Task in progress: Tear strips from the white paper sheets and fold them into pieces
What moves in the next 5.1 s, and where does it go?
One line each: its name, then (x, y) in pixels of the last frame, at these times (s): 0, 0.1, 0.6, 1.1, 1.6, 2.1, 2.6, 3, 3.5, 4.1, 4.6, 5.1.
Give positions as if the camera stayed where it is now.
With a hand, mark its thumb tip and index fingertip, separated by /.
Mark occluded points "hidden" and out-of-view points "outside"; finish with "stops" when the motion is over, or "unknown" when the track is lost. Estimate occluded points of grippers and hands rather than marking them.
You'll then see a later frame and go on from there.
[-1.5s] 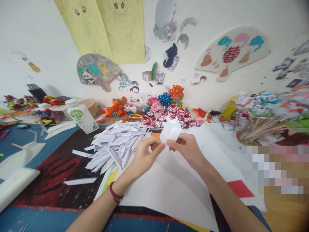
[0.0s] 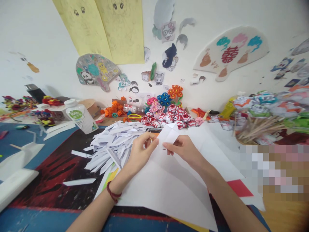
small folded white paper piece: (168, 135) (165, 135) (165, 142) (168, 152) (166, 153) (166, 155) stops
left hand: (157, 139)/(156, 143) (155, 139)/(154, 143) (157, 143)/(155, 145) (161, 151)/(159, 150) (157, 153)/(160, 149) (158, 152)/(160, 150) (158, 152)/(162, 149) (158, 151)/(162, 151) (160, 155)/(163, 154) (161, 158)/(161, 156) stops
right hand: (164, 144)/(164, 147) (165, 142)/(165, 144) (173, 136)/(173, 135) (176, 150)/(176, 148) (174, 155)/(174, 154) (174, 154)/(172, 150) (174, 153)/(169, 149) (173, 153)/(169, 152) (173, 154)/(170, 155) (172, 156)/(168, 154) (172, 156)/(169, 155) (175, 156)/(169, 154)

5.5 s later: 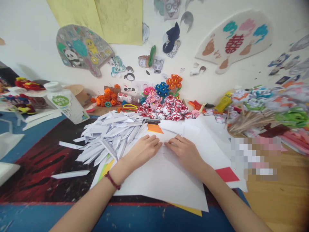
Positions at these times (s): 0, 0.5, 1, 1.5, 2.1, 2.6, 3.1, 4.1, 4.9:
left hand: (159, 149)/(160, 146) (159, 149)/(160, 146) (154, 150)/(160, 147) (159, 145)/(154, 147) (159, 146)/(159, 146) (166, 148)/(164, 151) (161, 142)/(160, 146) (156, 148)/(156, 148) (157, 145)/(159, 146)
right hand: (171, 147)/(165, 145) (170, 147)/(167, 146) (175, 149)/(167, 145) (174, 148)/(168, 145) (168, 147)/(167, 147) (167, 147)/(170, 150) (172, 146)/(172, 147) (173, 146)/(171, 147) (172, 148)/(172, 150)

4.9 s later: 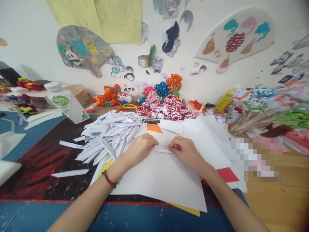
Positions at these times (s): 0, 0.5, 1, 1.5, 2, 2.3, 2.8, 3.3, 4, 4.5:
left hand: (156, 145)/(158, 146) (158, 151)/(157, 150) (158, 152)/(159, 150) (158, 153)/(157, 152) (154, 152)/(156, 151) (154, 151)/(156, 153) (159, 148)/(159, 146) (161, 148)/(157, 148) (156, 153)/(152, 153) (155, 150)/(152, 150)

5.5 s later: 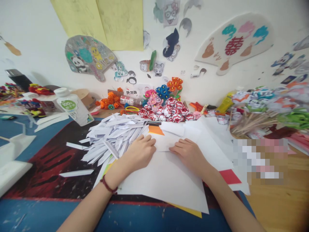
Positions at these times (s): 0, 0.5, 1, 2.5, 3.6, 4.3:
white paper strip: hidden hidden hidden (170, 126) (166, 122) (166, 126)
left hand: (155, 152)/(151, 154) (158, 146)/(155, 148) (165, 149)/(163, 149) (103, 114)/(99, 106) (163, 127)/(163, 121) (167, 129)/(168, 130)
right hand: (173, 149)/(171, 152) (173, 146)/(171, 147) (171, 150)/(170, 152) (174, 129)/(175, 121) (168, 126)/(168, 129) (168, 127)/(168, 123)

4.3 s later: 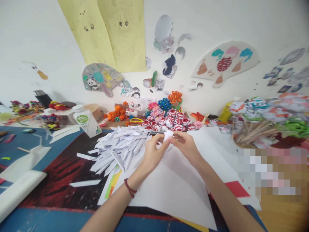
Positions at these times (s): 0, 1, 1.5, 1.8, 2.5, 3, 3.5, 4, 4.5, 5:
white paper strip: (168, 137) (166, 144) (165, 145) (166, 147) (166, 149) (165, 151) (167, 153) (168, 151) (169, 148) (170, 145)
left hand: (169, 140)/(170, 140) (167, 138)/(166, 138) (164, 136)/(166, 139) (166, 137)/(165, 139) (165, 137)/(164, 139) (167, 138)/(164, 140) (165, 137)/(165, 140) (167, 139)/(168, 145) (170, 140)/(170, 146) (171, 141)/(169, 148)
right hand: (170, 137)/(169, 134) (169, 140)/(170, 139) (170, 139)/(169, 140) (170, 139)/(169, 141) (170, 140)/(169, 141) (169, 141)/(168, 142) (170, 141)/(169, 142) (171, 140)/(171, 142) (174, 138)/(173, 139) (174, 138)/(172, 139)

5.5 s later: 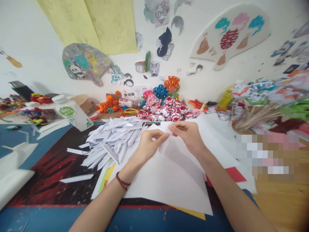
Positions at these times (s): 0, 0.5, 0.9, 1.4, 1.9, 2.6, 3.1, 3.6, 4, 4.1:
white paper strip: (166, 139) (166, 139) (174, 132) (180, 125) (166, 132) (180, 124) (166, 133) (164, 138) stops
left hand: (170, 134)/(167, 141) (170, 136)/(169, 142) (170, 138)/(170, 143) (168, 137)/(169, 141) (164, 132)/(164, 137) (160, 132)/(161, 138) (169, 139)/(167, 135) (162, 136)/(163, 138) (160, 137)/(161, 138) (158, 135)/(159, 136)
right hand: (169, 127)/(170, 129) (170, 127)/(171, 128) (179, 120)/(179, 122) (187, 116)/(186, 117) (169, 126)/(169, 128) (187, 115)/(186, 117) (167, 127)/(168, 130) (166, 135)/(164, 137) (168, 140)/(167, 141) (171, 138)/(170, 139)

